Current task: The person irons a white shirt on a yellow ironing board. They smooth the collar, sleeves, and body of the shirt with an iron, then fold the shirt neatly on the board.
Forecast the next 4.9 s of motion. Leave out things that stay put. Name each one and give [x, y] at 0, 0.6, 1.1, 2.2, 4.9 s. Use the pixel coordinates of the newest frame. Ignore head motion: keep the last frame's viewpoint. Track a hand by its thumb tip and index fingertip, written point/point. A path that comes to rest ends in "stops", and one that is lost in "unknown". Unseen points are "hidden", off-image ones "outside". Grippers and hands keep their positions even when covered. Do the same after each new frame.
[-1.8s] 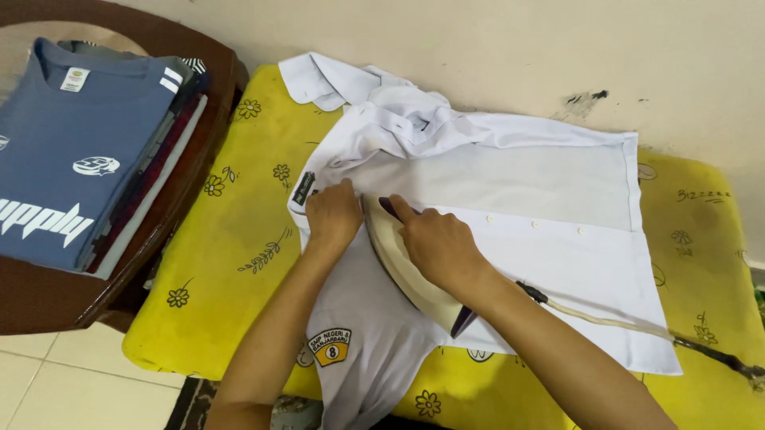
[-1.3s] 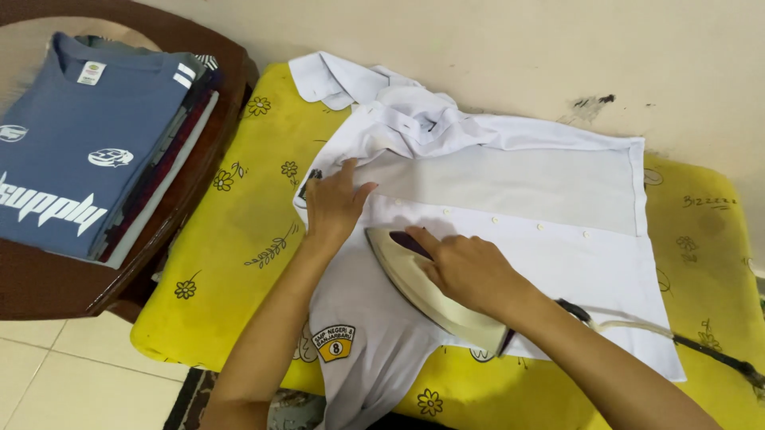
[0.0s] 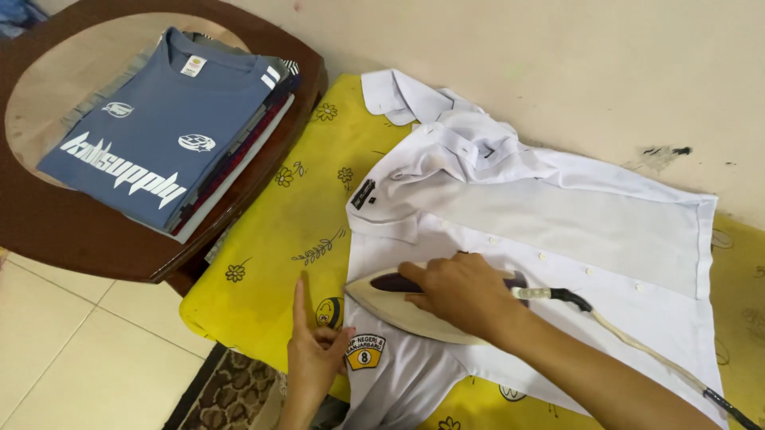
cream and purple iron: [430, 303] [604, 400] [531, 345] [710, 356] outside
white uniform shirt: [514, 251] [506, 245] [511, 250] [496, 242] [486, 272]
left hand: [349, 328]/[294, 278] [339, 327]/[283, 278] [341, 329]/[287, 279] [335, 324]/[286, 276] [290, 381]/[306, 353]
right hand: [404, 297]/[405, 269] [588, 409]/[602, 388] [513, 347]/[532, 328] [708, 313]/[751, 319] outside

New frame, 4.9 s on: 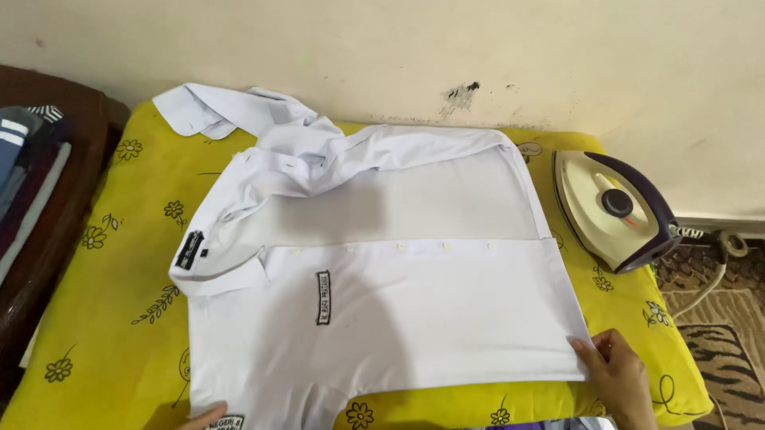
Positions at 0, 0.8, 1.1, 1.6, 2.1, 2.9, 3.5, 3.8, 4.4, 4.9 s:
cream and purple iron: [614, 210] [614, 210] [614, 210] [614, 210] [614, 210] [614, 210] [614, 210] [606, 209] [537, 283] [520, 235]
white uniform shirt: [365, 251] [371, 271] [371, 268] [380, 270] [378, 272] [368, 265] [373, 256] stops
left hand: outside/[225, 406] [245, 317]/[250, 270] [218, 422]/[228, 396] [197, 342]/[175, 323] [202, 384]/[147, 320] [293, 225]/[256, 209] [281, 296]/[264, 250] [291, 316]/[279, 266] [298, 334]/[283, 280] [291, 335]/[278, 279]
right hand: [574, 339]/[590, 355] [521, 281]/[510, 259] outside/[559, 413] [563, 319]/[575, 333] [568, 349]/[585, 353] [520, 165]/[542, 154] [517, 286]/[535, 248] [597, 201]/[628, 171] [511, 281]/[546, 265] [495, 236]/[531, 219]

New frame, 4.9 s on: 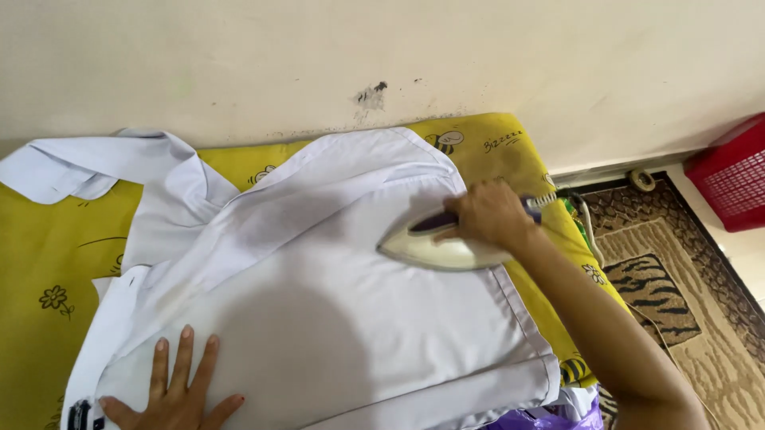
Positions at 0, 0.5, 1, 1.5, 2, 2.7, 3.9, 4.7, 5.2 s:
cream and purple iron: [455, 236] [540, 214] [537, 183] [537, 183] [537, 183] [537, 183] [537, 183] [537, 183] [540, 178]
white uniform shirt: [299, 293] [299, 293] [306, 294] [300, 305] [314, 321] [315, 331] [314, 322] [314, 321] [334, 323]
left hand: [238, 401]/[209, 344] [237, 398]/[216, 338] [156, 306]/[137, 273] [127, 324]/[126, 306] [156, 387]/[187, 363] [129, 419]/[168, 393] [261, 218]/[255, 218] [342, 290]/[334, 245] [170, 259]/[137, 267]
right hand: [433, 242]/[464, 216] [506, 193]/[546, 186] [326, 171]/[288, 156] [391, 152]/[382, 147] [502, 243]/[497, 242] [520, 272]/[515, 278] [456, 171]/[463, 180] [457, 246]/[475, 216] [523, 174]/[549, 144]

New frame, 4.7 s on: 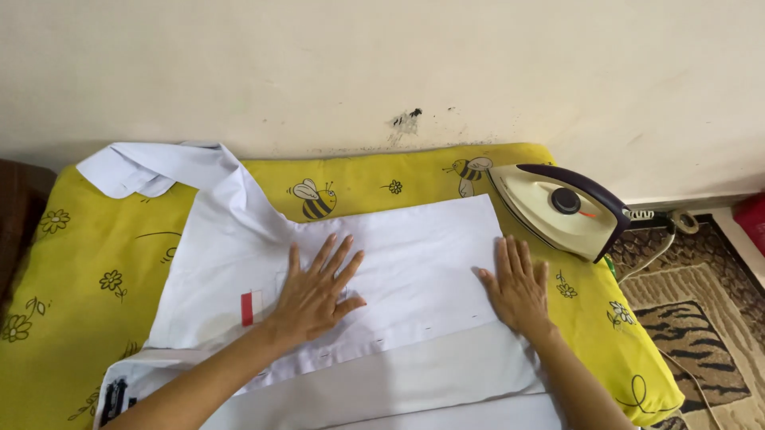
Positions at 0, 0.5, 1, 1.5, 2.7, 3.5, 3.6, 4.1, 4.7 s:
cream and purple iron: [563, 209] [567, 203] [481, 212] [307, 294] [308, 294] [259, 304] [246, 298] [242, 282] [244, 285]
white uniform shirt: [335, 322] [353, 328] [348, 336] [326, 344] [306, 346] stops
left hand: [363, 296]/[359, 252] [213, 252]/[184, 256] [185, 278]/[159, 301] [183, 296]/[174, 301] [161, 322]/[147, 277] [148, 334]/[112, 278] stops
right hand: [478, 264]/[498, 236] [550, 199]/[577, 171] [456, 209]/[492, 189] [279, 307]/[305, 271] [212, 284]/[204, 250] [208, 315]/[194, 293] [186, 296]/[183, 273] [187, 275]/[183, 253] [185, 276]/[184, 254]

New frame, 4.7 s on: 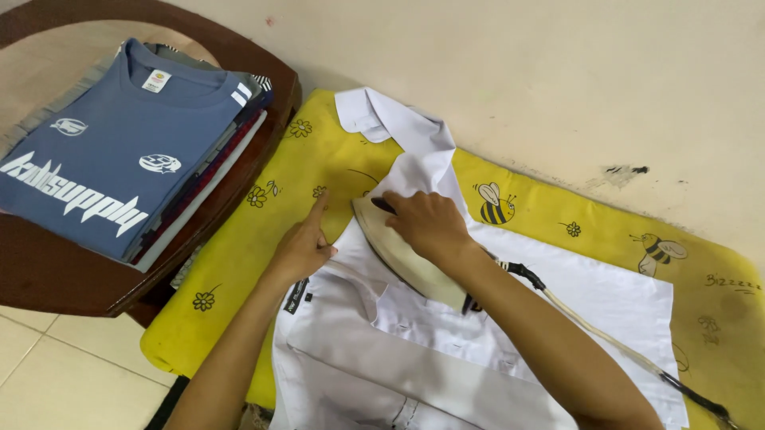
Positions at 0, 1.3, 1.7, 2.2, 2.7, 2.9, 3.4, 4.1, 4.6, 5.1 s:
cream and purple iron: [418, 251] [517, 307] [508, 306] [521, 340] [548, 360] [513, 351] [611, 397] [522, 254] [568, 363] [522, 304]
white uniform shirt: [448, 325] [463, 328] [462, 328] [468, 336] [466, 332] [466, 333] [461, 338] [457, 333] [457, 333] [450, 330]
left hand: [331, 251]/[324, 192] [311, 273]/[321, 262] [364, 319]/[366, 326] [358, 326]/[357, 328] [344, 316]/[351, 316] [347, 315]/[352, 317] [341, 328]/[347, 325] [473, 421]/[489, 364] [460, 325]/[456, 284] [467, 226]/[466, 223]
right hand: [389, 222]/[389, 202] [494, 294]/[484, 270] [481, 295]/[492, 273] [490, 339]/[487, 313] [518, 365]/[509, 333] [488, 354]/[487, 323] [588, 365]/[597, 333] [529, 221]/[524, 195] [573, 338]/[558, 300] [521, 264]/[515, 236]

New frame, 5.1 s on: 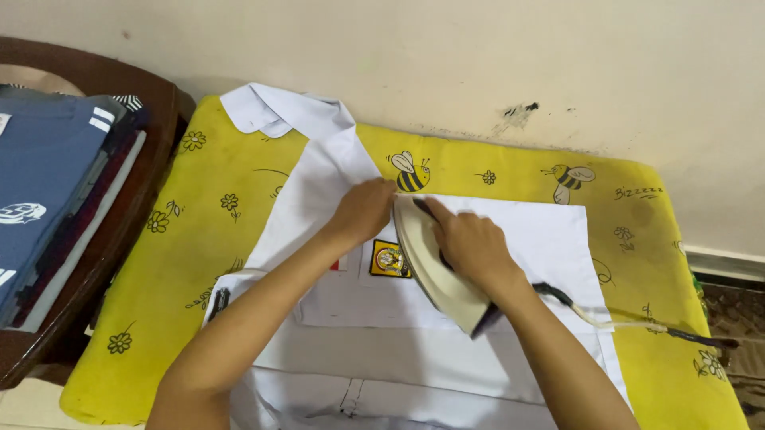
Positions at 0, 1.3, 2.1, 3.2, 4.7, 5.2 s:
cream and purple iron: [451, 263] [505, 210] [467, 221] [604, 242] [537, 212] [604, 325]
left hand: [388, 200]/[389, 198] [435, 228]/[420, 197] [422, 212]/[406, 178] [424, 211]/[407, 181] [424, 213]/[407, 186] [376, 291]/[363, 246]
right hand: [436, 225]/[427, 199] [499, 174]/[499, 152] [460, 187]/[454, 162] [612, 207]/[616, 186] [527, 177]/[545, 172] [587, 320]/[598, 304]

